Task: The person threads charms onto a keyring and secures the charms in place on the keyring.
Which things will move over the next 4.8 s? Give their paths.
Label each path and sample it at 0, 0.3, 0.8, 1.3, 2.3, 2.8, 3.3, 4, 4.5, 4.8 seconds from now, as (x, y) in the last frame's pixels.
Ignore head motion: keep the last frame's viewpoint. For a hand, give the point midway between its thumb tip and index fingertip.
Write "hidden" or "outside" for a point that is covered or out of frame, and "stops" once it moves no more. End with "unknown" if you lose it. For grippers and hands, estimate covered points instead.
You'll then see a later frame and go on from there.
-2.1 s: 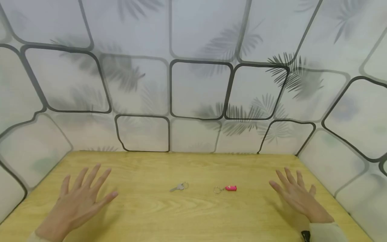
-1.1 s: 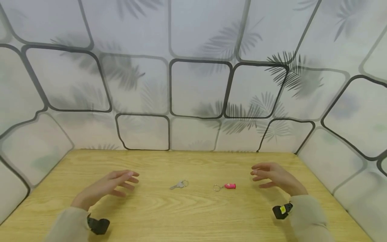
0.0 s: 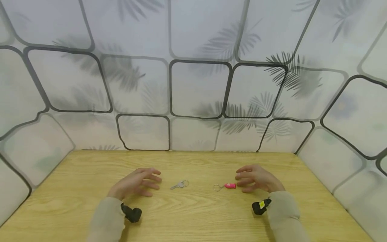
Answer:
left hand: (158, 171) (160, 172) (167, 175) (170, 180) (172, 184) (175, 189) (174, 191) (178, 193) (180, 185) (179, 182)
right hand: (237, 174) (235, 175) (233, 177) (230, 182) (229, 186) (231, 185) (231, 183) (232, 183) (231, 182) (230, 180)

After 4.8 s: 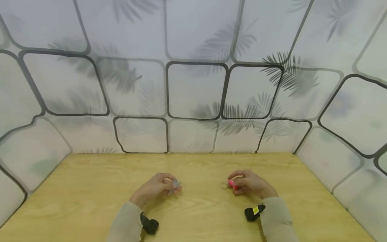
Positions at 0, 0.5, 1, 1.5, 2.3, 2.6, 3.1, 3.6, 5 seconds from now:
silver key with small ring: (176, 184) (174, 184) (176, 184) (175, 187) (178, 188) (178, 188) (178, 188) (180, 184) (193, 189)
pink charm with keyring: (231, 184) (231, 184) (237, 185) (238, 187) (239, 185) (238, 185) (234, 186) (226, 188) (209, 195)
left hand: (177, 184) (177, 183) (180, 181) (181, 181) (182, 182) (182, 181) (184, 183) (186, 179) (197, 185)
right hand: (229, 181) (229, 182) (229, 180) (228, 180) (229, 179) (228, 179) (224, 180) (215, 183) (199, 192)

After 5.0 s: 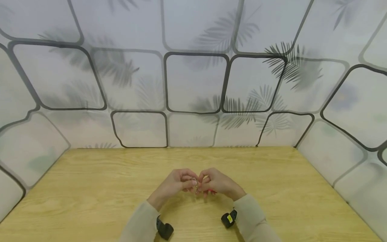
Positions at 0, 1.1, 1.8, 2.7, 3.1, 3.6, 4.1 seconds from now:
pink charm with keyring: (209, 190) (212, 184) (212, 182) (208, 182) (209, 185) (208, 181) (206, 180)
left hand: (197, 180) (192, 178) (191, 180) (190, 181) (189, 181) (192, 181) (197, 187)
right hand: (199, 187) (200, 178) (200, 177) (197, 176) (197, 181) (198, 176) (195, 174)

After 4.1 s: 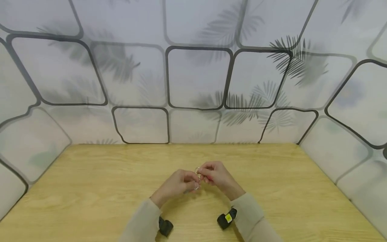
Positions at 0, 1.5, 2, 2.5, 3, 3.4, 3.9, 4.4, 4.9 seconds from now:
silver key with small ring: (196, 185) (198, 184) (195, 188) (192, 186) (189, 174) (187, 175) (191, 170) stops
pink charm with keyring: (208, 177) (213, 178) (212, 176) (210, 175) (218, 178) (214, 174) (217, 172) stops
left hand: (199, 184) (200, 184) (201, 184) (199, 180) (191, 173) (187, 173) (186, 169) (184, 168) (183, 169)
right hand: (197, 171) (202, 173) (201, 169) (200, 168) (207, 173) (213, 173) (218, 171) (220, 165) (220, 167)

